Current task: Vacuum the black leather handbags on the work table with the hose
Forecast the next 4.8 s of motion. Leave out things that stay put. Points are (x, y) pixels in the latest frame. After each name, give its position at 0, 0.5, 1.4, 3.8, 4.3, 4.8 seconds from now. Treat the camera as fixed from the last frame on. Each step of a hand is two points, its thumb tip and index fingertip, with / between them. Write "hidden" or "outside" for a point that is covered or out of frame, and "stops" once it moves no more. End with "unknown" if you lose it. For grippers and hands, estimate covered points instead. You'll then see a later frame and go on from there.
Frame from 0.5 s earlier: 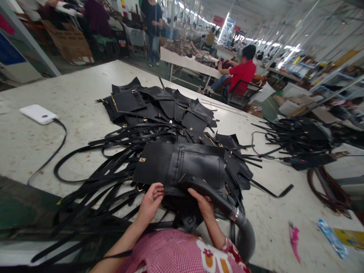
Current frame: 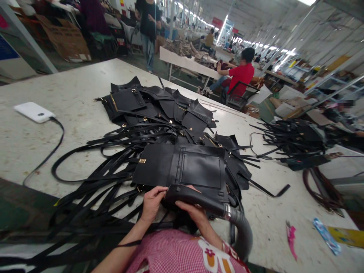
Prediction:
vacuum hose with black nozzle: (219, 208) (218, 207) (216, 206) (216, 177) (202, 174) (206, 183)
black leather handbag with gold zipper: (181, 167) (181, 166) (177, 164) (177, 175) (173, 174) (174, 177)
left hand: (166, 191)/(168, 190) (167, 192)/(169, 192) (166, 189)/(167, 189) (174, 154)/(175, 151) (174, 156)/(174, 153) (175, 161)/(176, 157)

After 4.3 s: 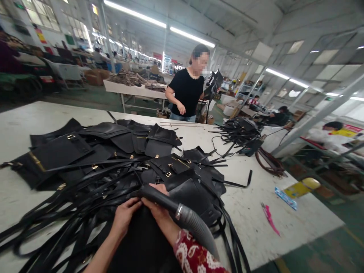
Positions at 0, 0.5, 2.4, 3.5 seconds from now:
vacuum hose with black nozzle: (177, 210) (185, 218) (205, 226) (200, 231)
black leather handbag with gold zipper: (147, 227) (149, 231) (166, 222) (174, 214)
left hand: (143, 202)/(143, 198) (145, 209)/(147, 202) (155, 215)/(156, 215) (161, 221)/(162, 220)
right hand: (145, 200)/(149, 188) (158, 201)/(160, 192) (174, 209)/(175, 200) (171, 217)/(173, 205)

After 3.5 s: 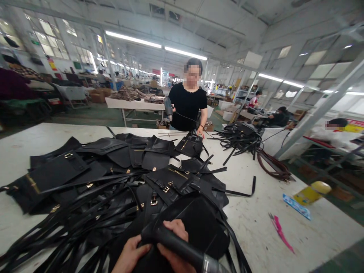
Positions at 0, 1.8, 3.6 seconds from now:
vacuum hose with black nozzle: (193, 256) hidden (237, 228)
black leather handbag with gold zipper: (168, 235) (162, 200) (164, 207)
left hand: (153, 246)/(155, 244) (160, 245)/(166, 237) (182, 232)/(186, 209)

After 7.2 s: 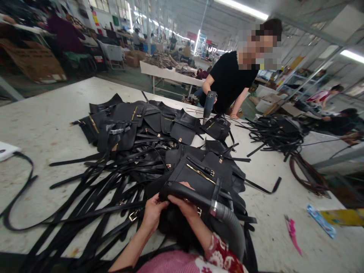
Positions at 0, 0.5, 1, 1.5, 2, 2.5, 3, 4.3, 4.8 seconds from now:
vacuum hose with black nozzle: (210, 205) (209, 213) (208, 224) (215, 224) (219, 232) (218, 231) (230, 194) (222, 199) (242, 217)
black leather handbag with gold zipper: (191, 182) (190, 184) (188, 188) (188, 188) (189, 189) (190, 187) (183, 189) (182, 194) (170, 200)
left hand: (170, 203)/(169, 194) (169, 206)/(169, 198) (163, 209)/(163, 202) (163, 209)/(163, 205) (168, 205)/(170, 201) (169, 205)/(168, 208) (171, 183)/(172, 178) (182, 176)/(183, 171) (162, 170)/(160, 167)

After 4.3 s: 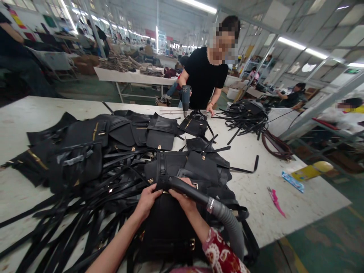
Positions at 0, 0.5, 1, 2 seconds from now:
vacuum hose with black nozzle: (209, 204) (231, 219) (236, 200) hidden
black leather handbag with gold zipper: (169, 212) (159, 222) (161, 223) (162, 219)
left hand: (165, 192)/(166, 185) (142, 193)/(139, 189) (146, 202)/(144, 197) (158, 180)/(154, 177)
right hand: (173, 189)/(176, 179) (188, 190)/(193, 179) (199, 186)/(204, 181) unknown

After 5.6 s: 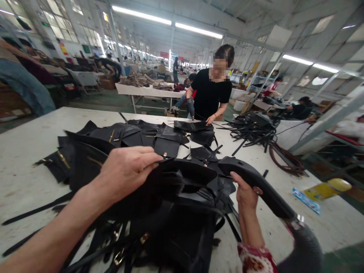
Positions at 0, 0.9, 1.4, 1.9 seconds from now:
vacuum hose with black nozzle: (282, 210) (244, 248) (231, 236) (225, 234)
black leather handbag with gold zipper: (154, 190) (168, 192) (162, 197) (165, 194)
left hand: (156, 163)/(163, 160) (170, 234)/(176, 225) unknown
right hand: (236, 174)/(243, 173) (199, 222)/(198, 208) (190, 217)/(189, 203) (185, 217)/(185, 204)

